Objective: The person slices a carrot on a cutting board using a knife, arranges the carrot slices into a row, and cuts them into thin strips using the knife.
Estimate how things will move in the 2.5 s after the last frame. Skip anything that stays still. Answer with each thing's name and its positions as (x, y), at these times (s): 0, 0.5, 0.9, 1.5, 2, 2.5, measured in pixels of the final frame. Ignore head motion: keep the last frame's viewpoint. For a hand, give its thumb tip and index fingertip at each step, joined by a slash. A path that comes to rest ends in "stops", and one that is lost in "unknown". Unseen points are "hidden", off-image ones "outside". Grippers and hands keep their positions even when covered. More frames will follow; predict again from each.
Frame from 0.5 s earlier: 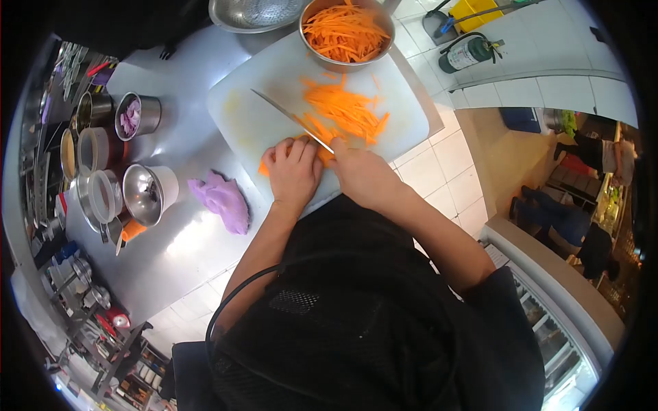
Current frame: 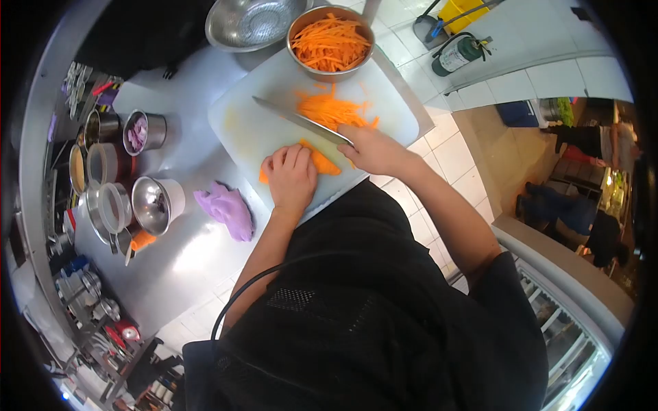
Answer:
kitchen knife: (314, 125) (331, 84) (358, 63) (358, 139) (331, 152) (327, 170)
small bunch of carrot strips: (324, 120) (328, 66) (355, 34) hidden hidden hidden
left hand: (310, 158)/(308, 148) (325, 123)/(324, 91) (351, 53)/(351, 29) (286, 126)/(286, 120) (305, 157)/(307, 149) (307, 159)/(305, 149)
right hand: (344, 144)/(344, 138) (400, 94)/(393, 79) (395, 71)/(392, 55) (403, 182)/(398, 161) (368, 195)/(370, 181) (362, 219)/(366, 207)

